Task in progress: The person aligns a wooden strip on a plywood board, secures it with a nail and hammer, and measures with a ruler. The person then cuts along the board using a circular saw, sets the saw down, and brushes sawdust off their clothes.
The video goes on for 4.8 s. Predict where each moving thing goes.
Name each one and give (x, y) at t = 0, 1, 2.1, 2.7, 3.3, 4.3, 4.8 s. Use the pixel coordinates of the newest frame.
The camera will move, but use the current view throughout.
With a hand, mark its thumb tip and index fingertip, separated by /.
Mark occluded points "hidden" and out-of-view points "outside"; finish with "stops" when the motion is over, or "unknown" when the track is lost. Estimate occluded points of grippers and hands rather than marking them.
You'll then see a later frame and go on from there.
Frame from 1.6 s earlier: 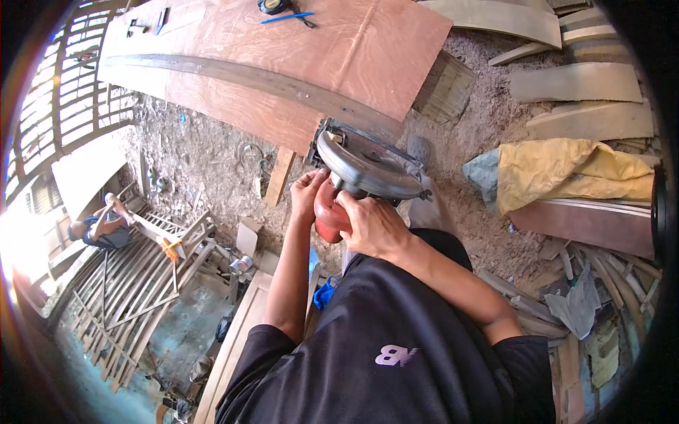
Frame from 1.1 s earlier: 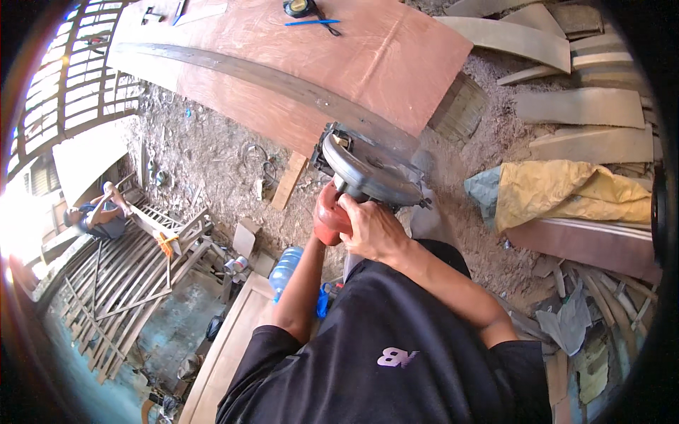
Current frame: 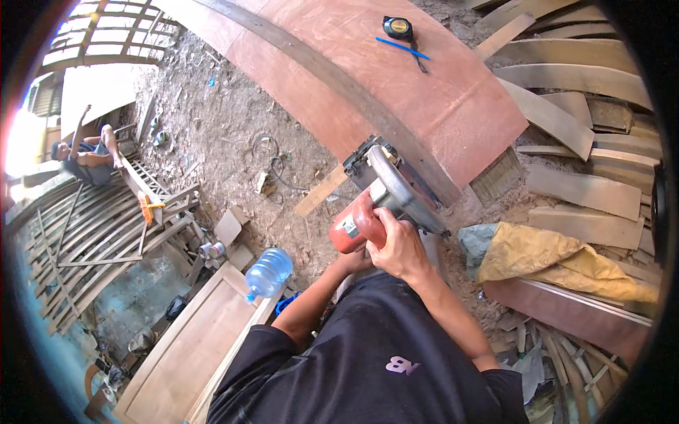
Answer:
red circular saw: (382, 201) (379, 182) (340, 153) (312, 147) (320, 132) (313, 120) (313, 121)
black power cord: (278, 170) (320, 263) (286, 242) (269, 237) (271, 226) (266, 209) (256, 214)
left hand: (380, 256)/(383, 236) (308, 267)/(305, 266) (261, 252)/(257, 262) (254, 245)/(250, 250) (245, 236)/(242, 245) (240, 225)/(237, 233) (229, 233)/(225, 237)
right hand: (371, 239)/(375, 213) (344, 225)/(354, 202) (313, 186)/(321, 163) (293, 173)/(297, 149) (287, 161)/(296, 143) (275, 150)/(283, 131) (277, 147)/(284, 131)

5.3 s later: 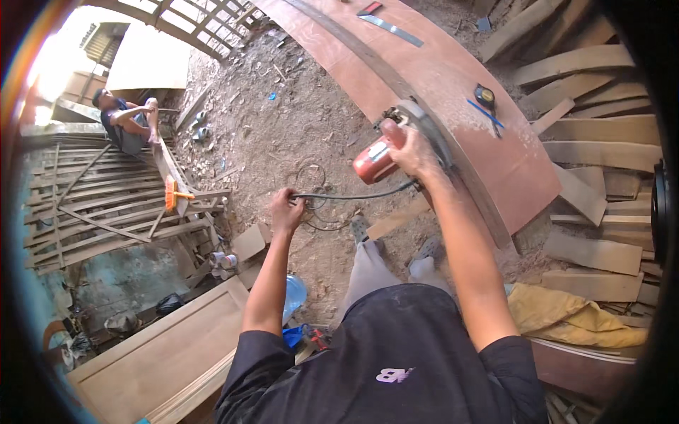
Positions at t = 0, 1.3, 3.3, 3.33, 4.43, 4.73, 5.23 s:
red circular saw: (401, 143) (408, 152) (375, 121) (374, 121) (356, 99) (348, 92) (343, 78)
black power cord: (345, 196) (296, 142) stops
left hand: (303, 196)/(295, 195) (386, 149)/(384, 152) (347, 120)/(347, 120) (345, 120)/(346, 119) (330, 98)/(333, 100) (335, 93)/(335, 96) (329, 81)/(329, 85)
right hand: (386, 140)/(394, 139) (398, 158)/(405, 150) (359, 121)/(365, 115) (358, 120)/(363, 114) (333, 90)/(341, 83) (334, 88)/(341, 80) (328, 75)/(335, 70)

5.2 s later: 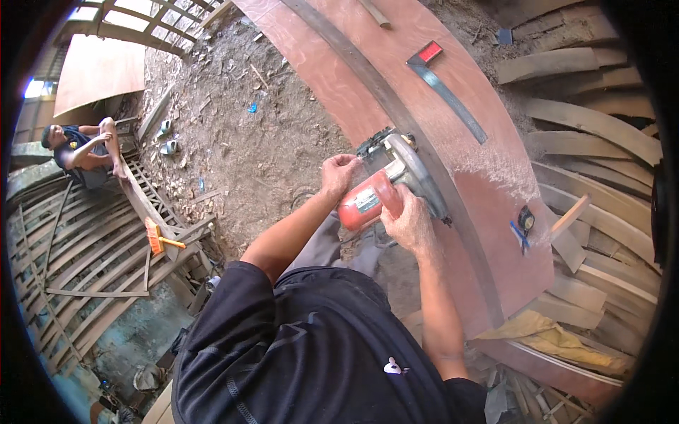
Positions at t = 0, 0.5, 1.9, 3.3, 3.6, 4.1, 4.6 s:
red circular saw: (390, 182) (382, 168) (355, 129) (324, 78) (318, 70) (306, 56) (294, 43)
left hand: (360, 160)/(358, 161) (352, 147)/(350, 149) (331, 116)/(331, 118) (305, 73)/(306, 76) (300, 68)/(301, 72) (290, 56)/(292, 60) (281, 45)/(283, 49)
right hand: (386, 208)/(392, 196) (375, 189)/(382, 180) (344, 142)/(350, 132) (310, 82)/(315, 75) (302, 73)/(309, 67) (289, 57)/(295, 51) (278, 43)/(284, 38)

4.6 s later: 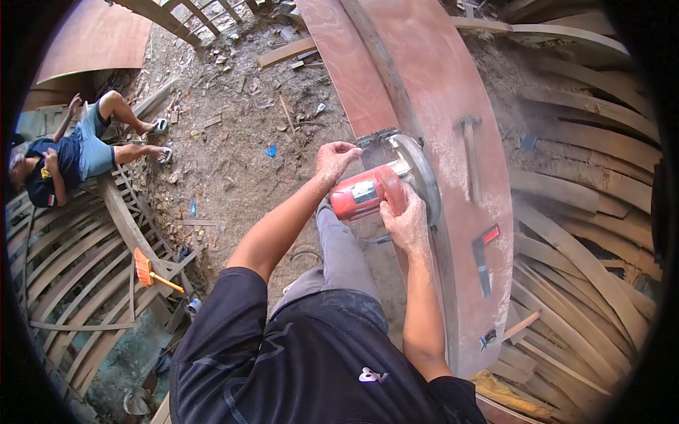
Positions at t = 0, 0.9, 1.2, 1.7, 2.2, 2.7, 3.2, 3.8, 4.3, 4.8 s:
red circular saw: (388, 180) (375, 144) (371, 133) (364, 111) (360, 99) (348, 78) (338, 52) (327, 21) (320, 5) outside
left hand: (360, 150)/(357, 151) (347, 119)/(345, 121) (343, 110)/(340, 112) (338, 93)/(334, 95) (334, 86)/(331, 87) (326, 66)/(323, 69) (317, 46)/(315, 49) (307, 20)/(305, 24) (303, 6)/(302, 10) outside/(298, 2)
right hand: (387, 203)/(391, 193) (372, 159)/(377, 151) (366, 145)/(372, 137) (359, 123)/(365, 116) (353, 107)/(358, 99) (343, 80)/(349, 75) (330, 48)/(336, 44) (316, 14)/(321, 12) outside outside

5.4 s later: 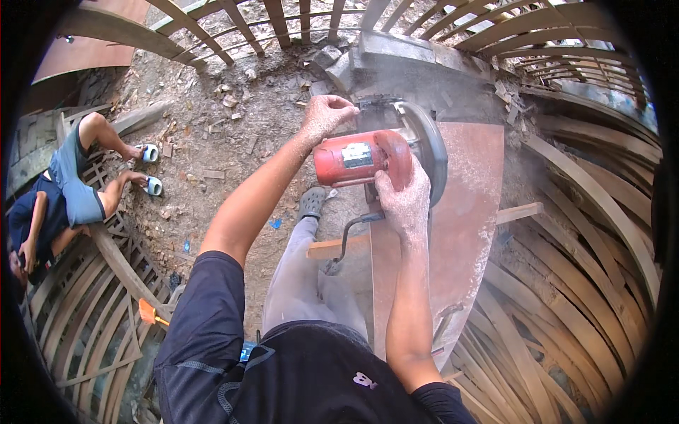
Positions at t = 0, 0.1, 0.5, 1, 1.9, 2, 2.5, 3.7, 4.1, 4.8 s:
red circular saw: (382, 152) (386, 147) (372, 107) (385, 332) (274, 400) (262, 391) (245, 376) (234, 417) (257, 423) outside
black power cord: (346, 233) (346, 233) (346, 233) (346, 233) (346, 233) (346, 233) (346, 233) (282, 350) (291, 368) (309, 365)
long narrow plywood offcut: hidden hidden (396, 248) (396, 248) (381, 324) (381, 324) (388, 344) stops
left hand: (358, 113)/(354, 112) (357, 107)/(354, 106) (334, 61)/(335, 60) (253, 211)/(254, 212) (374, 290)/(372, 281) (374, 290)/(373, 281) (335, 300)/(335, 300) (330, 408)/(332, 405) (330, 403)/(334, 402) (335, 378)/(342, 375)
right hand: (384, 172)/(388, 152) (385, 166)/(388, 142) (368, 115)/(374, 99) (373, 366)/(387, 349) (277, 409)/(280, 409) (266, 400)/(268, 399) (240, 388)/(242, 388) (230, 420)/(230, 420) outside outside

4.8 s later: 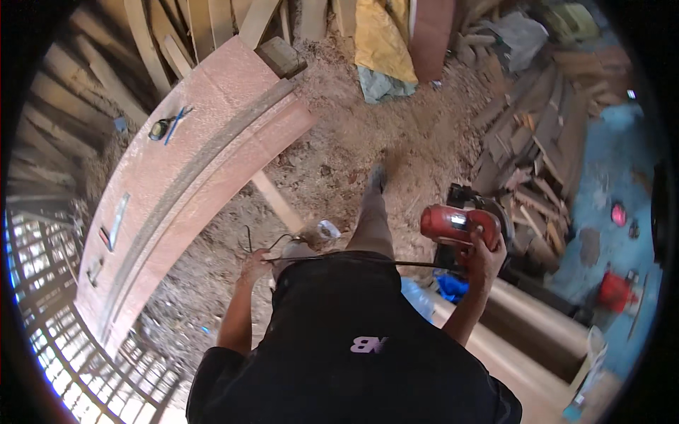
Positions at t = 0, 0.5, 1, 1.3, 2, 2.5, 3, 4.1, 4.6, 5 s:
red circular saw: (465, 228) (433, 118) (413, 125) (408, 126) (413, 132) stops
black power cord: (339, 260) (372, 189) (366, 176) (335, 190) stops
left hand: (275, 263)/(271, 251) (339, 224)/(331, 225) (368, 181)/(360, 179) (368, 180)/(356, 175) (379, 129)/(362, 117) (385, 108)/(377, 113) (438, 250)/(424, 255) (438, 255)/(427, 254) (467, 251)/(460, 250) (472, 259)/(466, 257)
right hand: (479, 230)/(483, 227) (436, 107)/(432, 109) (400, 141)/(399, 135) (390, 139)/(391, 130) (429, 108)/(418, 82) (426, 103)/(410, 93) (470, 133)/(471, 132) (480, 132)/(473, 131) (486, 142)/(485, 144) (490, 142)/(489, 143)

